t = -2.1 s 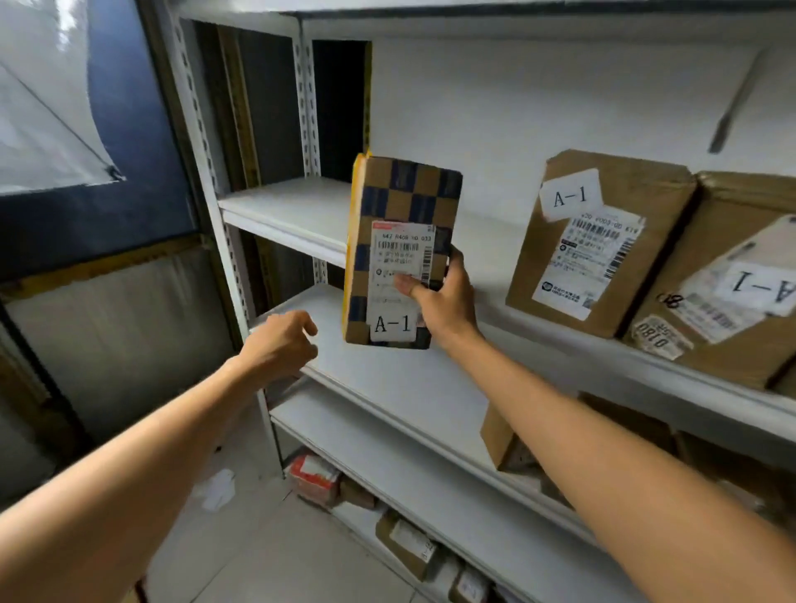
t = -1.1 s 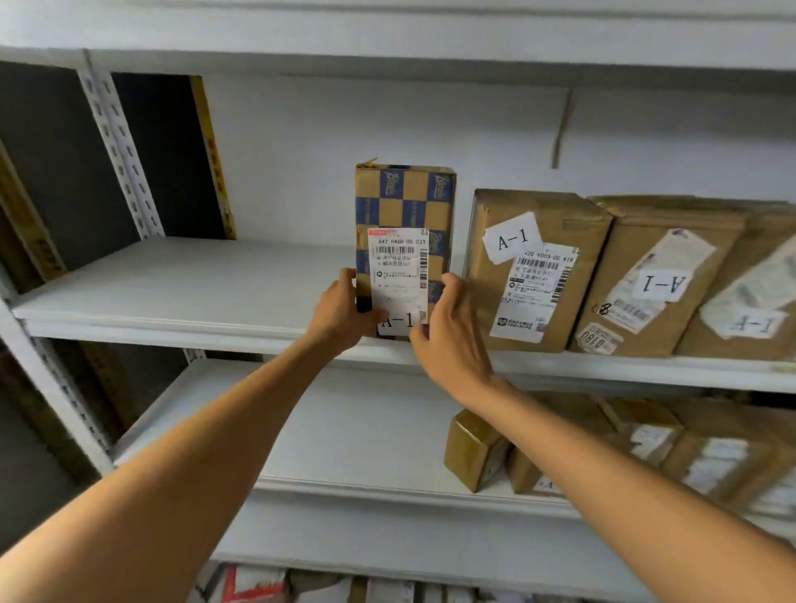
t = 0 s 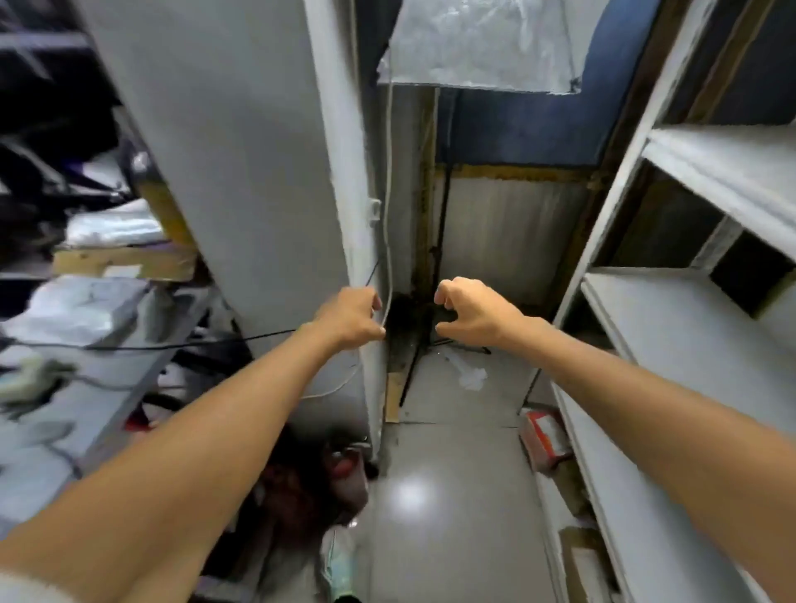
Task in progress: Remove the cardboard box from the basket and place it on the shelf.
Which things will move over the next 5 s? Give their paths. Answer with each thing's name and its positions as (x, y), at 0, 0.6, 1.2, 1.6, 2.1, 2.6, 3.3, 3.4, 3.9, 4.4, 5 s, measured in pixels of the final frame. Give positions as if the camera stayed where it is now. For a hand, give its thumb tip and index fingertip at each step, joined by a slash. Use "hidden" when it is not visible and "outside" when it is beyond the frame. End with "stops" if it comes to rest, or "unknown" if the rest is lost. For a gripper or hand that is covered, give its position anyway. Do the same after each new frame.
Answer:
left hand: (384, 333)/(377, 311) outside outside outside outside outside outside outside outside outside outside
right hand: (436, 325)/(438, 301) outside outside outside outside outside outside outside outside outside outside

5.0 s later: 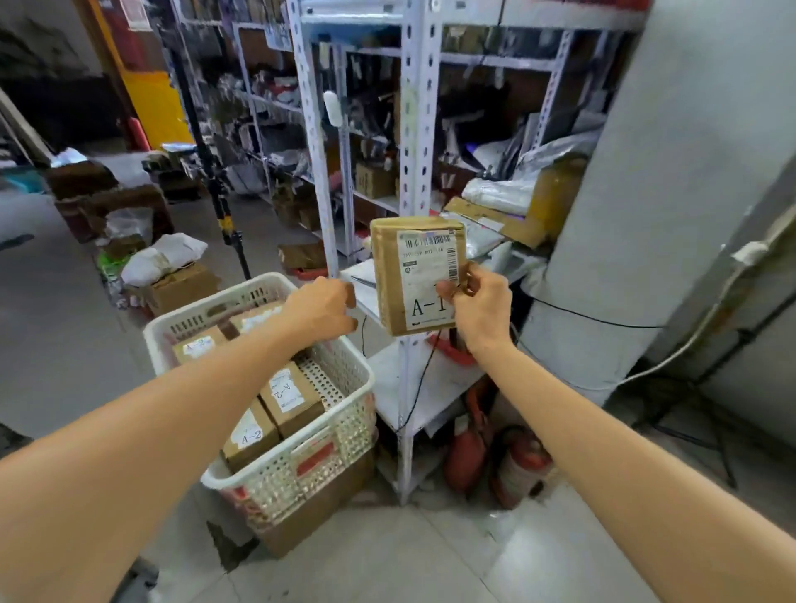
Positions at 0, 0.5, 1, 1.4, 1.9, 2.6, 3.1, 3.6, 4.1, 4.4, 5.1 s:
small cardboard box labeled A-1: (419, 275) (738, 286) outside outside outside outside hidden hidden hidden hidden hidden
left hand: (354, 319)/(351, 303) (613, 309)/(613, 296) outside outside outside outside outside outside outside (689, 301)/(683, 287) (273, 368)/(264, 357)
right hand: (440, 283)/(442, 271) (755, 298)/(772, 284) outside outside unknown

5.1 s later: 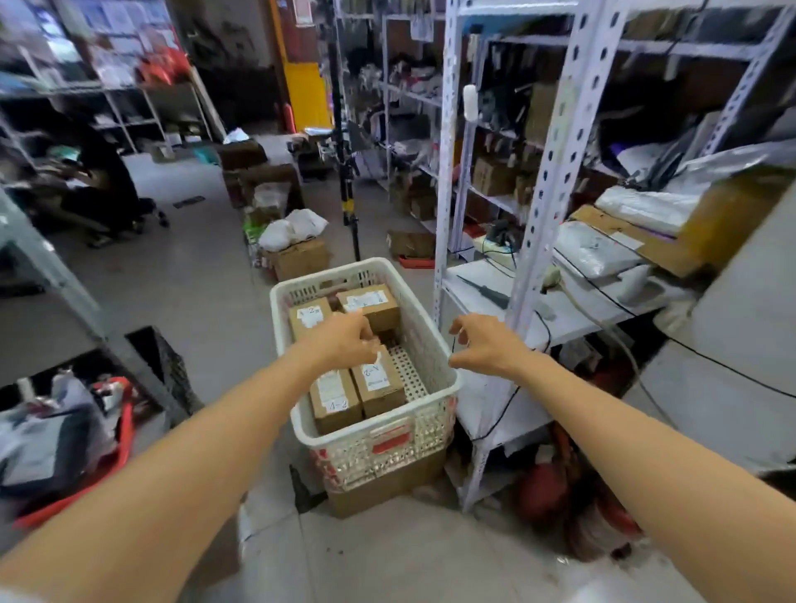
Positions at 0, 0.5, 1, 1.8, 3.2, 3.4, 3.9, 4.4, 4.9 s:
cardboard box with upside-down A-2 label: (377, 379) (377, 379) (377, 379) (378, 375) (362, 294) (364, 302) (500, 401) outside outside
left hand: (376, 355)/(369, 342) (312, 355)/(301, 353) (334, 347)/(327, 344) (374, 380)/(356, 372) (353, 311)/(331, 263) (355, 321)/(327, 264) (485, 424)/(462, 330) outside outside
right hand: (450, 357)/(452, 332) (384, 354)/(388, 338) (382, 350)/(381, 341) (389, 386)/(397, 358) (359, 308)/(392, 265) (359, 316)/(403, 265) (501, 425)/(567, 369) outside unknown

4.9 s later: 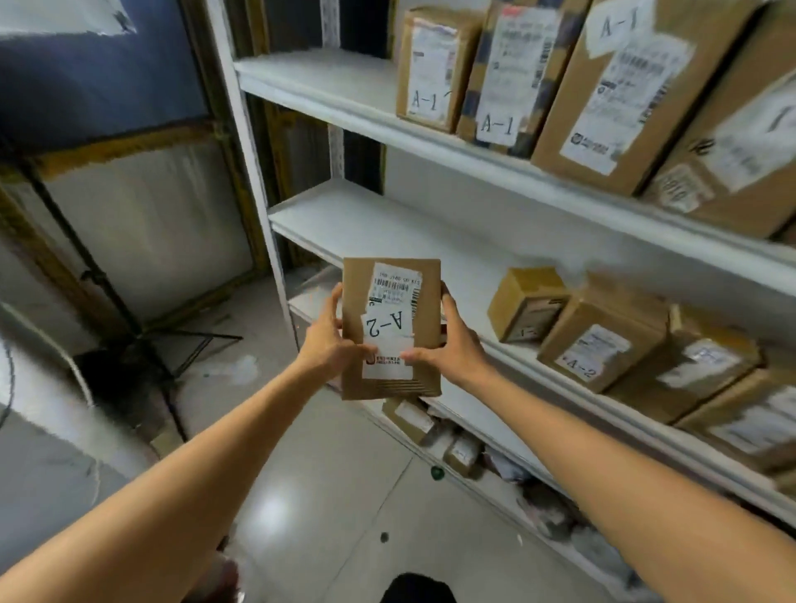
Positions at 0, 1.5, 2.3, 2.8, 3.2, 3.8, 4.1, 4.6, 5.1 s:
cardboard box with upside-down A-2 label: (391, 327) (465, 265) stops
left hand: (377, 352)/(342, 285) (418, 270)/(425, 245) (211, 350)/(192, 332) outside unknown
right hand: (399, 356)/(438, 290) (444, 297)/(455, 294) (248, 332)/(234, 304) outside unknown

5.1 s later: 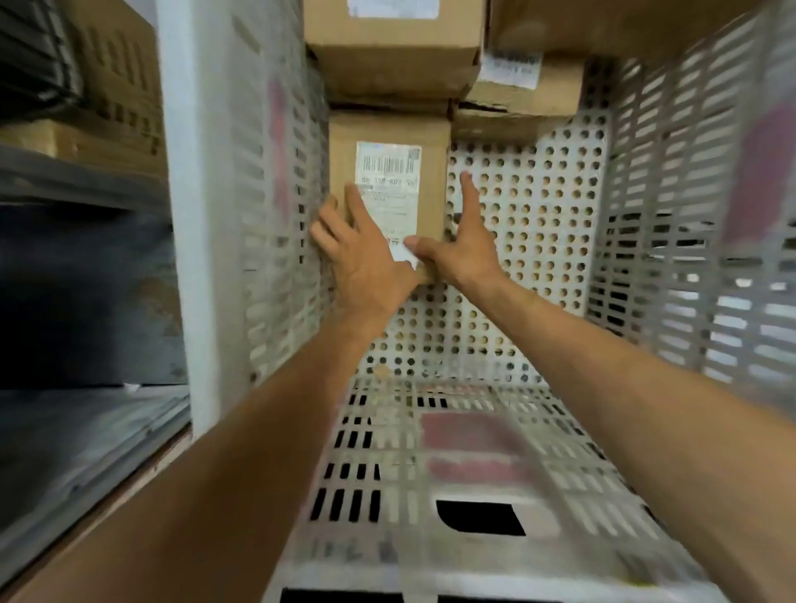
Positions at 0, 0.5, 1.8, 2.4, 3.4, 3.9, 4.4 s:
worn cardboard box labeled A-2: (389, 193) (443, 251) hidden hidden hidden hidden hidden
left hand: (413, 254)/(346, 184) (448, 297)/(383, 205) unknown
right hand: (405, 239)/(463, 179) (459, 289)/(506, 214) unknown

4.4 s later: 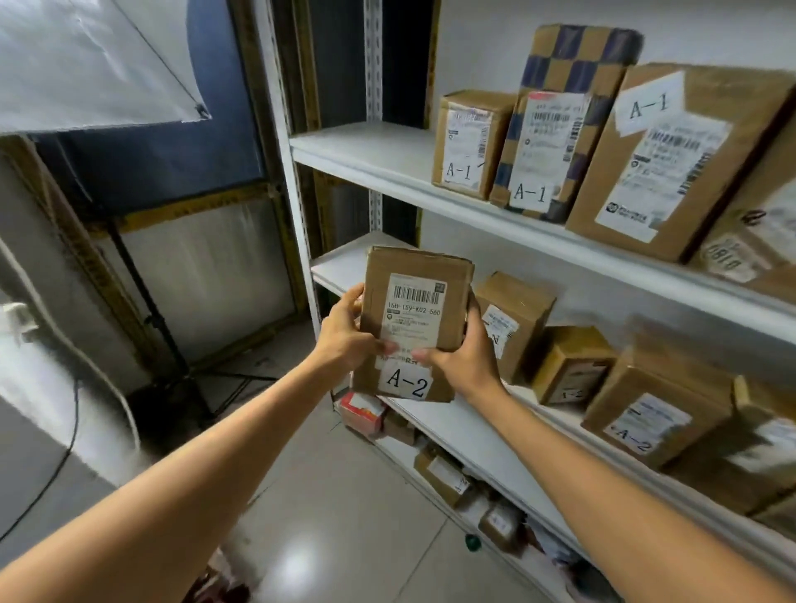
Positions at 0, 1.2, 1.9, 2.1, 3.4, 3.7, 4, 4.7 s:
worn cardboard box labeled A-2: (414, 324) (422, 280) (431, 279) (430, 277) hidden hidden hidden hidden
left hand: (392, 348)/(380, 291) (415, 256)/(407, 267) (426, 263)/(421, 270) (401, 265)/(394, 265) unknown
right hand: (413, 354)/(452, 294) (422, 299)/(449, 287) (420, 311)/(425, 308) (405, 292)/(408, 293) outside unknown

